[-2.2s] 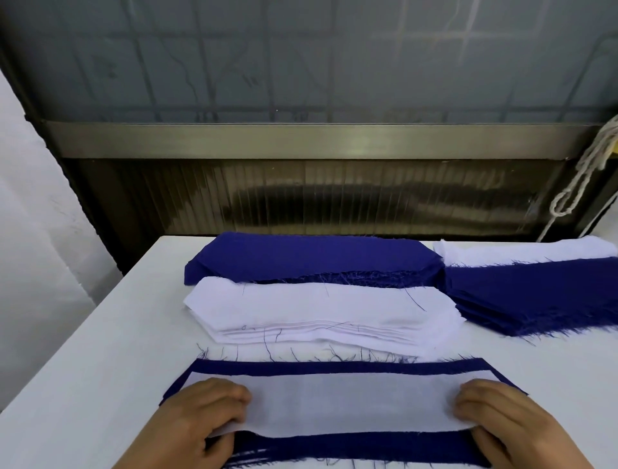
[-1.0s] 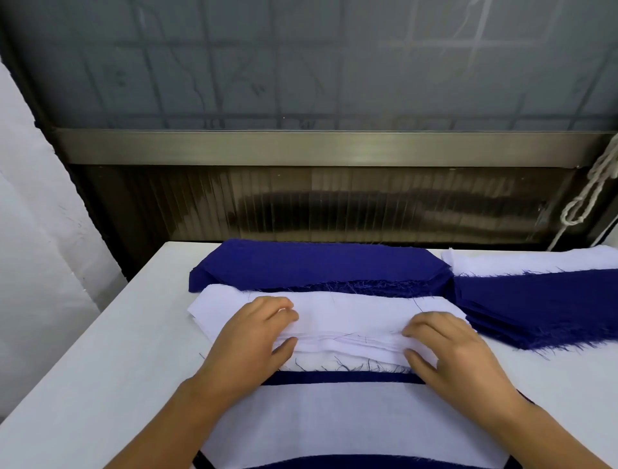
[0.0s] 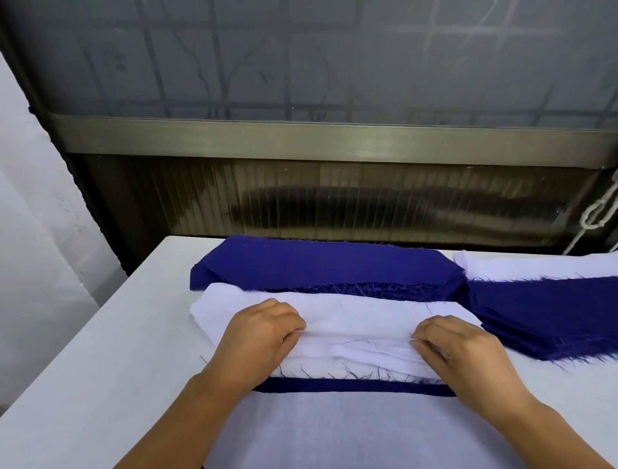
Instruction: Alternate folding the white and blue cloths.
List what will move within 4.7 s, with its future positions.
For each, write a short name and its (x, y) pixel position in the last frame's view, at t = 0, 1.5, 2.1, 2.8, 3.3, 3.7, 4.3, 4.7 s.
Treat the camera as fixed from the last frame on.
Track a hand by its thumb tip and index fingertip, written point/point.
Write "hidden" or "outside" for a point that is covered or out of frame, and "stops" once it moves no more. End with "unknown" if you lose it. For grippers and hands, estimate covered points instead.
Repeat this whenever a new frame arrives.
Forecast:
white cloth strip: (343, 315) (358, 421) (356, 421) (357, 421) (358, 422) (355, 410) stops
left hand: (299, 341)/(302, 338) (244, 432)/(251, 431) (235, 441)/(254, 442) (234, 446)/(253, 451) outside/(260, 468) (279, 462)/(268, 452) (277, 306)/(279, 292) (261, 293)/(264, 274)
right hand: (418, 351)/(418, 350) (496, 428)/(476, 432) (543, 450)/(507, 430) (568, 457)/(522, 428) (511, 419)/(492, 425) (460, 448)/(451, 433) (426, 318)/(422, 298) (413, 289)/(408, 276)

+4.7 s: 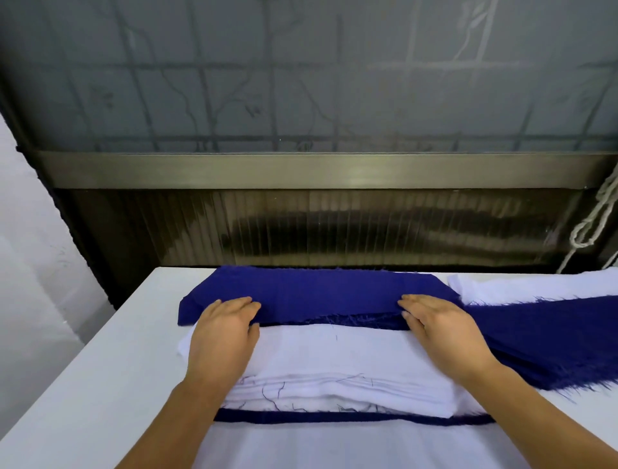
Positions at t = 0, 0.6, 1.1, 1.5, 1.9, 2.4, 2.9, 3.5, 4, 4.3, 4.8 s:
dark blue cloth strip: (323, 293) (323, 294) (350, 360) (354, 376) (356, 454) (357, 457) (356, 463) (357, 461) (351, 452) stops
left hand: (251, 327)/(254, 306) (247, 330)/(250, 317) (231, 346)/(244, 343) (228, 381)/(241, 375) outside outside outside (245, 456)/(234, 464) (250, 310)/(246, 279) (256, 316)/(256, 294) (249, 320)/(252, 312)
right hand: (408, 317)/(402, 303) (414, 316)/(406, 313) (461, 350)/(454, 343) (484, 376)/(482, 386) outside/(477, 462) outside outside outside (409, 316)/(405, 288) (411, 316)/(403, 307) (413, 320)/(410, 315)

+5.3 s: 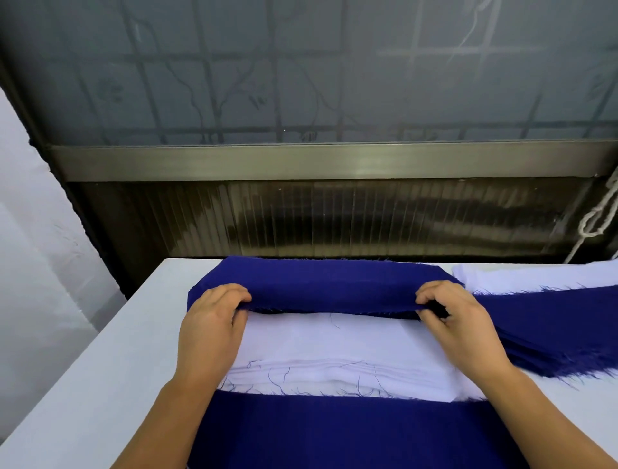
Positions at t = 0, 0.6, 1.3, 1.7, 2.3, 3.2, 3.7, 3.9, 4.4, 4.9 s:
dark blue cloth strip: (330, 287) (368, 461) (363, 444) (361, 452) (365, 458) outside stops
white cloth strip: (337, 337) (337, 337) (337, 337) (337, 337) (337, 337) (337, 337) (340, 344) (340, 346) (368, 460) (370, 437)
left hand: (239, 313)/(247, 300) (250, 408)/(256, 413) outside/(241, 460) outside/(238, 468) outside (286, 365)/(290, 334) (271, 378)/(284, 364) (270, 375)/(280, 365) (252, 434)/(258, 435) (238, 441)/(253, 444)
right hand: (423, 312)/(417, 306) (484, 416)/(480, 426) outside/(494, 462) outside/(507, 464) (519, 468)/outside (411, 378)/(405, 353) (419, 364)/(419, 365) (425, 379)/(424, 377) (493, 448)/(490, 444) (513, 437)/(492, 433)

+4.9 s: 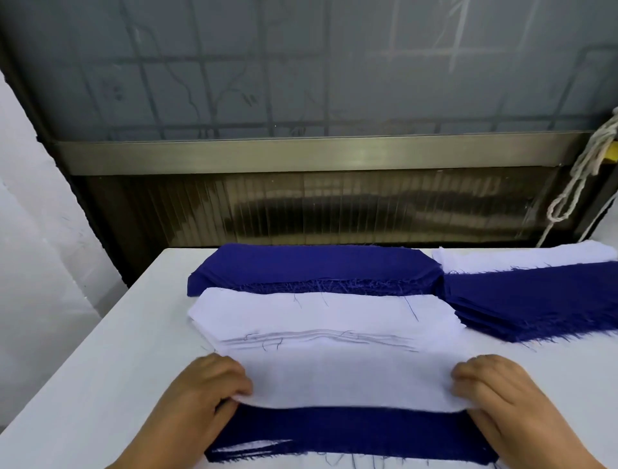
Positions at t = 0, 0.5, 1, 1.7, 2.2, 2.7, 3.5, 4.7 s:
white cloth strip: (348, 380) (343, 397) (343, 399) (345, 406) stops
white cloth strip: (325, 312) (325, 312) (325, 312) (325, 312) (327, 320) (343, 374) (349, 392) (348, 394)
left hand: (237, 394)/(249, 396) (230, 412)/(248, 415) (256, 419)/(251, 427) (281, 338)/(281, 310) (264, 352)/(277, 337) (263, 377)/(271, 380) (238, 406)/(255, 407) (240, 421)/(250, 417)
right hand: (472, 384)/(457, 384) (474, 411)/(458, 415) (445, 427)/(445, 417) (391, 339)/(385, 311) (402, 351)/(399, 344) (433, 393)/(426, 387) (460, 390)/(451, 400) (517, 418)/(481, 386)

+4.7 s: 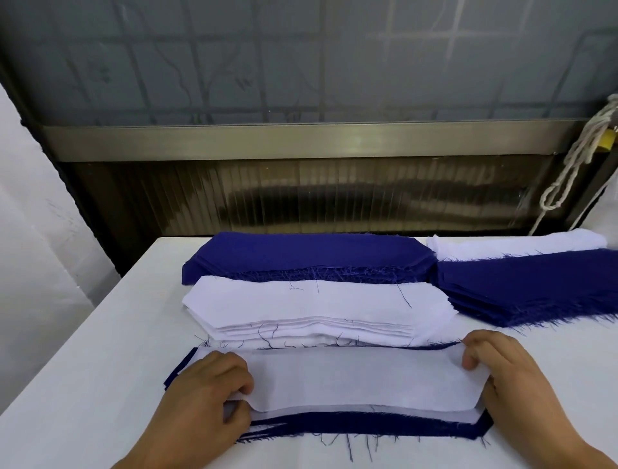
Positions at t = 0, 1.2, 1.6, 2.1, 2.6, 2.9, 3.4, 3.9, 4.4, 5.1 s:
white cloth strip: (343, 377) (334, 367) (334, 367) (334, 367) (334, 367) (334, 367) (334, 367) hidden hidden hidden
dark blue cloth strip: (310, 250) (310, 250) (310, 250) (314, 251) (315, 254) (333, 346) (338, 319) (340, 382) (341, 385) (342, 388)
left hand: (236, 404)/(246, 400) (264, 365)/(254, 361) (266, 264)/(264, 236) (231, 293)/(245, 285) (247, 278)/(248, 276) (239, 344)/(234, 335) (226, 321)/(234, 327) (239, 396)/(248, 396) (234, 409)/(251, 403) (249, 369)/(241, 377)
right hand: (506, 399)/(472, 369) (425, 363)/(434, 370) (375, 266)/(370, 239) (384, 275)/(384, 275) (396, 278)/(390, 275) (427, 345)/(416, 342) (455, 309)/(442, 314) (446, 383)/(437, 393) (437, 407)/(444, 407) (449, 385)/(445, 374)

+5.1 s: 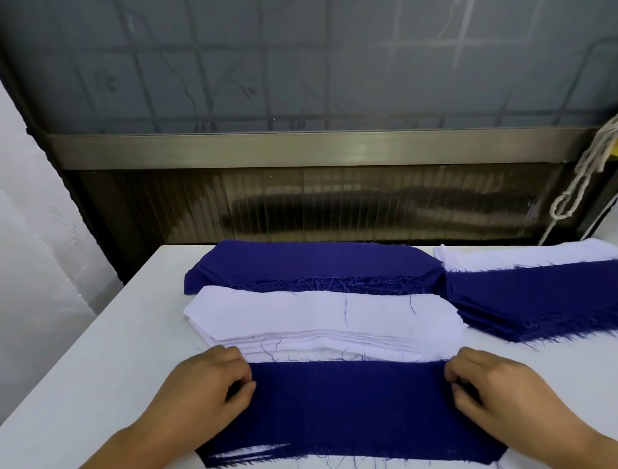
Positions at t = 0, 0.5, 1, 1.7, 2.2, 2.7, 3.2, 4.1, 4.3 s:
dark blue cloth strip: (317, 260) (317, 260) (321, 261) (321, 260) (341, 406) (347, 399) (346, 401) (349, 406) (349, 405)
left hand: (251, 385)/(243, 394) (266, 275)/(268, 249) (238, 302)/(251, 298) (251, 280)/(257, 274) (241, 386)/(254, 388) (224, 430)/(247, 410) (188, 389)/(222, 387) (237, 396)/(233, 403) (250, 390)/(235, 405)
right hand: (460, 403)/(456, 393) (396, 278)/(391, 253) (398, 279)/(394, 279) (406, 287)/(403, 284) (440, 367)/(439, 374) (483, 421)/(462, 399) (522, 411)/(471, 394) (501, 389)/(478, 388) (473, 396)/(470, 392)

